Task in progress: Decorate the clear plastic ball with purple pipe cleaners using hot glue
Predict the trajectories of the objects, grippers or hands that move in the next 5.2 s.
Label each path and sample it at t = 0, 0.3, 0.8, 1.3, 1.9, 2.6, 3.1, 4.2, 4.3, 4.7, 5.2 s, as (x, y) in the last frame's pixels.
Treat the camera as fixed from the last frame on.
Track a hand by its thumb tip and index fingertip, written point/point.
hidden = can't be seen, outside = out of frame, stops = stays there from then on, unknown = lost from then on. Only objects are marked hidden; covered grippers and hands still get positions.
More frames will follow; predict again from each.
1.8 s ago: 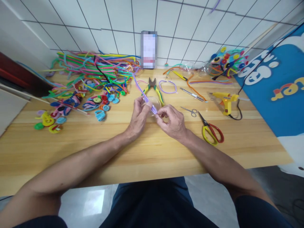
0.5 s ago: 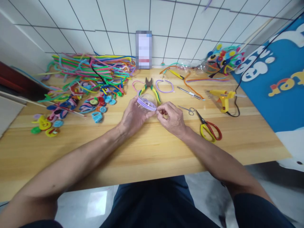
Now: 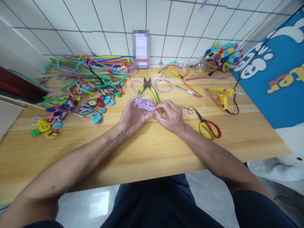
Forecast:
clear plastic ball: (146, 103) (147, 103) (153, 112) (159, 118) (157, 115) (155, 115) (155, 115) (153, 114) (153, 114) (153, 112) (150, 110)
purple pipe cleaner: (145, 106) (146, 106) (156, 103) (165, 114) (163, 112) (160, 108) (160, 108) (156, 108) (156, 108) (156, 107) (151, 106)
left hand: (139, 92)/(146, 98) (140, 92)/(148, 97) (157, 122)/(155, 102) (161, 129)/(161, 109) (160, 126)/(161, 108) (160, 124)/(162, 107) (160, 125)/(161, 107) (158, 123)/(159, 106) (158, 123)/(159, 106) (157, 120)/(158, 106) (152, 109)/(150, 103)
right hand: (157, 110)/(155, 112) (158, 110)/(157, 112) (164, 101)/(163, 106) (164, 105)/(163, 110) (163, 108)/(161, 111) (157, 111)/(158, 109) (157, 110)/(160, 106) (153, 111)/(153, 106) (153, 110)/(153, 106) (153, 109)/(153, 107) (153, 111)/(155, 100)

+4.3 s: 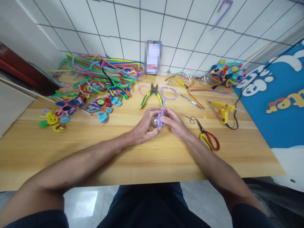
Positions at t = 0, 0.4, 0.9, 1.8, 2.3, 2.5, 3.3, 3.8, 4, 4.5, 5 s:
clear plastic ball: (158, 120) (157, 119) (155, 116) (154, 116) (156, 118) stops
purple pipe cleaner: (161, 115) (161, 114) (156, 113) (157, 110) (160, 114) (160, 114) (162, 118) (161, 118) stops
left hand: (161, 130)/(164, 114) (161, 127)/(163, 114) (157, 116)/(156, 110) (157, 120)/(155, 110) (159, 124)/(159, 112) (160, 126)/(161, 113) (159, 128)/(164, 115) (159, 127)/(163, 114) stops
right hand: (159, 118)/(158, 113) (159, 116)/(158, 114) (159, 118)/(161, 108) (184, 99)/(187, 112) (163, 114)/(162, 108) (160, 117)/(160, 113) (185, 96)/(180, 104) outside/(281, 29) unknown

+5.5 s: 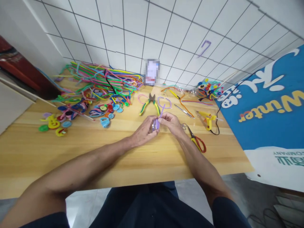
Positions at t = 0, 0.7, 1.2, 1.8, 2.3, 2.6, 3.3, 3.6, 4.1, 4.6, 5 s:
clear plastic ball: (155, 125) (156, 126) (156, 126) (156, 126) (155, 124) (156, 123) (152, 119) (149, 117) (152, 122) stops
purple pipe cleaner: (158, 120) (159, 123) (158, 123) (158, 123) (157, 121) (157, 122) (151, 118) (151, 115) (155, 119) stops
yellow hot glue gun: (208, 118) (208, 118) (208, 118) (208, 118) (208, 118) (208, 118) (208, 118) (208, 118) (209, 118) (190, 113) (179, 118)
left hand: (157, 130)/(159, 119) (157, 133)/(161, 120) (158, 132)/(160, 119) (157, 132)/(159, 119) (158, 129)/(157, 120) (158, 128)/(156, 119) (152, 115)/(151, 113) (155, 122)/(151, 112) (156, 127)/(154, 116) (155, 128)/(156, 115) (155, 128)/(157, 115)
right hand: (156, 120)/(160, 119) (158, 120)/(159, 119) (157, 120)/(159, 119) (157, 121)/(159, 119) (156, 121)/(158, 119) (157, 120)/(158, 119) (155, 125)/(156, 116) (170, 126)/(169, 122) (205, 121)/(210, 123) (181, 118)/(189, 120) (172, 122)/(178, 127)

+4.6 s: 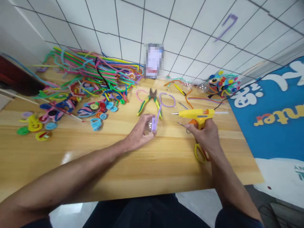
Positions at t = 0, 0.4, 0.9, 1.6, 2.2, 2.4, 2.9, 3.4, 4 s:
yellow hot glue gun: (198, 116) (182, 120) (179, 121) stops
right hand: (186, 121)/(195, 123) (174, 125)/(181, 130) (177, 128)/(180, 131) (180, 127)/(183, 129) (181, 127)/(182, 125) (180, 127)/(182, 127) (181, 127)/(182, 126) stops

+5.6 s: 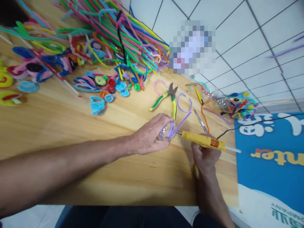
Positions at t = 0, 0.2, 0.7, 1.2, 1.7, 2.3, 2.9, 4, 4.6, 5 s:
yellow hot glue gun: (203, 141) (203, 142) (240, 140) (228, 145) stops
right hand: (193, 140)/(194, 138) (193, 139)/(194, 138) (229, 139)/(230, 139) (220, 152)/(225, 152) (180, 129)/(178, 120) (175, 129)/(175, 124) (175, 129)/(177, 121) (175, 133)/(176, 122) (177, 133)/(176, 123) (176, 133)/(173, 123)

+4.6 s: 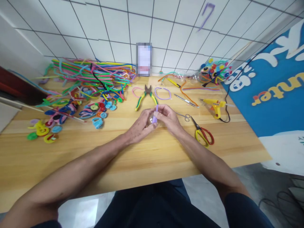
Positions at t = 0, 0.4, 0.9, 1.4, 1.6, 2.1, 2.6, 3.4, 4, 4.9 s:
purple pipe cleaner: (155, 117) (154, 117) (147, 113) (147, 115) (147, 114) (148, 112) (153, 115) stops
left hand: (157, 124)/(158, 111) (156, 122)/(156, 112) (147, 106)/(148, 106) (146, 106)/(147, 108) (147, 107)/(145, 108) (150, 113)/(147, 106) (154, 122)/(153, 110) (155, 123)/(154, 111) (152, 120)/(151, 111) (155, 120)/(152, 111)
right hand: (152, 113)/(156, 109) (152, 113)/(154, 110) (155, 116)/(157, 111) (155, 119)/(154, 118) (155, 119)/(156, 118) (157, 118)/(158, 118) (158, 118)/(152, 112) (157, 118)/(151, 111) (155, 123)/(149, 112) (156, 120)/(151, 115)

